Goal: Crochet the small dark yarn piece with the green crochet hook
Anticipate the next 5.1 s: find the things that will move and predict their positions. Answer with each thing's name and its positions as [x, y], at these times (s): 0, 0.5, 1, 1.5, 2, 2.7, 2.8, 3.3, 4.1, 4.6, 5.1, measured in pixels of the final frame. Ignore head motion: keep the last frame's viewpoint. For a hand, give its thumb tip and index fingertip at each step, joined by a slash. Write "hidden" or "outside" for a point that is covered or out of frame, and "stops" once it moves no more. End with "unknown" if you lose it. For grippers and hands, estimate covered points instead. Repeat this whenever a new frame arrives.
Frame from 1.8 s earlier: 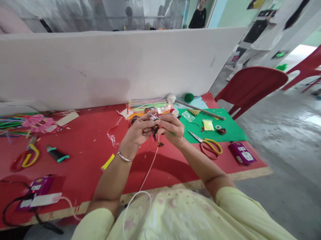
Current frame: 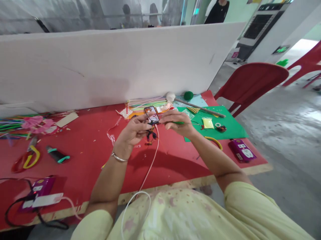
small dark yarn piece: [151, 131] [151, 135] [157, 124] [159, 131] [160, 131] [160, 124] [161, 125] [161, 124] [159, 120] [156, 124] [156, 122]
left hand: [152, 128]/[154, 114] [154, 134]/[160, 122] [160, 121]/[158, 114] [159, 129]/[161, 119] [162, 128]/[163, 119] [161, 123]/[155, 107] [161, 123]/[155, 107] [158, 120]/[155, 108] [157, 118]/[155, 110] [156, 124]/[155, 112] [154, 120]/[154, 115]
right hand: [165, 131]/[159, 123] [173, 129]/[167, 128] [163, 118]/[160, 117] [170, 109]/[168, 118] [169, 111]/[167, 120] [163, 120]/[160, 120] [165, 119]/[161, 119] [165, 117]/[162, 114] [164, 115]/[163, 112] [165, 119]/[162, 120] [164, 120]/[160, 119]

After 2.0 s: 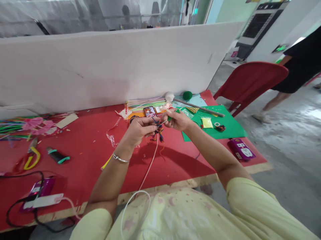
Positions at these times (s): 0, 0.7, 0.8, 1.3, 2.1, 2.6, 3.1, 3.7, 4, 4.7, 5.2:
green crochet hook: [170, 119] [173, 122] [175, 121] [174, 121] [173, 119] [173, 116] [175, 119] [169, 131] [168, 130] [173, 124] [170, 125]
small dark yarn piece: [159, 131] [158, 124] [159, 125] [159, 124] [156, 120] [154, 124] [154, 122] [154, 119] [153, 119] [153, 128] [152, 128]
left hand: [160, 128]/[161, 119] [159, 123]/[153, 107] [159, 123]/[153, 107] [156, 120]/[153, 108] [155, 118]/[153, 110] [154, 124]/[153, 112] [152, 120]/[152, 115] [154, 116]/[149, 105] [153, 117]/[148, 106] [152, 125]/[153, 117] [155, 122]/[154, 111]
right hand: [167, 110]/[166, 120] [161, 120]/[158, 120] [163, 118]/[159, 119] [163, 117]/[160, 114] [162, 115]/[161, 112] [163, 119]/[160, 120] [162, 119]/[158, 119] [157, 126]/[152, 121] [157, 125]/[152, 121] [161, 127]/[158, 126] [159, 126]/[156, 123]

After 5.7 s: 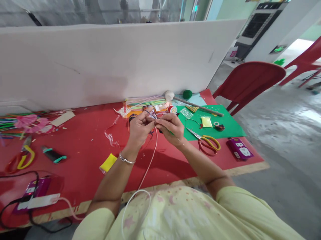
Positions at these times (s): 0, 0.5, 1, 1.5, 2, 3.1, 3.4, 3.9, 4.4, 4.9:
green crochet hook: [168, 131] [169, 133] [173, 127] [175, 124] [176, 126] [174, 132] [169, 128] [168, 119] [168, 120] [170, 121]
small dark yarn piece: [154, 123] [155, 123] [154, 131] [155, 128] [152, 131] [157, 126] [158, 125] [157, 127] [159, 130] [159, 134]
left hand: [162, 123]/[154, 108] [160, 121]/[153, 107] [155, 125]/[155, 113] [156, 123]/[155, 112] [155, 126]/[158, 114] [161, 122]/[157, 110] [162, 123]/[156, 109] [157, 121]/[155, 113] [157, 127]/[158, 115] [154, 130]/[161, 117]
right hand: [157, 127]/[155, 122] [157, 125]/[155, 120] [162, 130]/[159, 123] [168, 126]/[159, 122] [164, 131]/[160, 125] [164, 131]/[157, 124] [160, 129]/[158, 118] [170, 115]/[161, 117] [172, 114]/[164, 119] [171, 116]/[163, 123]

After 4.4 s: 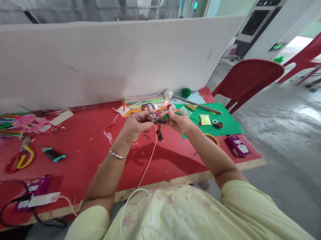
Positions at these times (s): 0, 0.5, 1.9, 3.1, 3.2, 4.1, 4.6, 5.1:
green crochet hook: [167, 117] [169, 119] [173, 131] [175, 125] [175, 126] [180, 126] [178, 121] [171, 119]
right hand: [170, 111]/[162, 117] [169, 114]/[162, 120] [159, 133]/[153, 128] [167, 127]/[163, 119] [164, 129]/[162, 121] [168, 131]/[164, 122] [175, 120]/[167, 120] [167, 116]/[160, 113]

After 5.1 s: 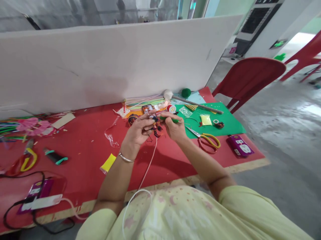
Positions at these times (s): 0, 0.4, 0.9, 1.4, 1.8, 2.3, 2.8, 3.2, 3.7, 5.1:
green crochet hook: [170, 120] [178, 122] [177, 121] [175, 121] [182, 126] [174, 131] [172, 127] [173, 127] [173, 121] [171, 135]
small dark yarn piece: [156, 125] [153, 129] [158, 127] [155, 128] [151, 131] [158, 127] [160, 126] [160, 126] [160, 128] [154, 125]
left hand: [156, 122]/[156, 112] [151, 126]/[155, 115] [156, 121]/[154, 111] [156, 122]/[153, 110] [155, 127]/[157, 114] [161, 122]/[154, 106] [159, 123]/[152, 108] [159, 122]/[152, 107] [157, 125]/[155, 111] [156, 120]/[152, 106]
right hand: [165, 117]/[158, 114] [168, 129]/[163, 121] [170, 123]/[164, 118] [169, 121]/[164, 118] [170, 133]/[166, 124] [163, 130]/[160, 125] [161, 126]/[160, 121] [163, 123]/[163, 120] [165, 120]/[164, 118] [159, 129]/[155, 127]

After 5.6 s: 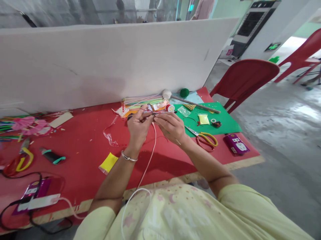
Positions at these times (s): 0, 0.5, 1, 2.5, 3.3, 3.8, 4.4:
green crochet hook: [169, 132] [171, 129] [174, 130] [168, 130] [178, 122] [173, 123] [190, 136]
small dark yarn piece: [153, 117] [154, 120] [154, 124] [154, 122] [152, 128] [157, 121] [162, 141]
left hand: [157, 116]/[148, 103] [156, 117]/[149, 102] [155, 121]/[152, 109] [159, 118]/[152, 107] [152, 125]/[155, 115] [159, 122]/[155, 108] [164, 137]/[164, 125]
right hand: [157, 125]/[151, 121] [158, 125]/[153, 122] [161, 127]/[154, 125] [157, 123]/[154, 119] [166, 128]/[162, 122] [160, 124]/[159, 119] [177, 138]/[174, 133]

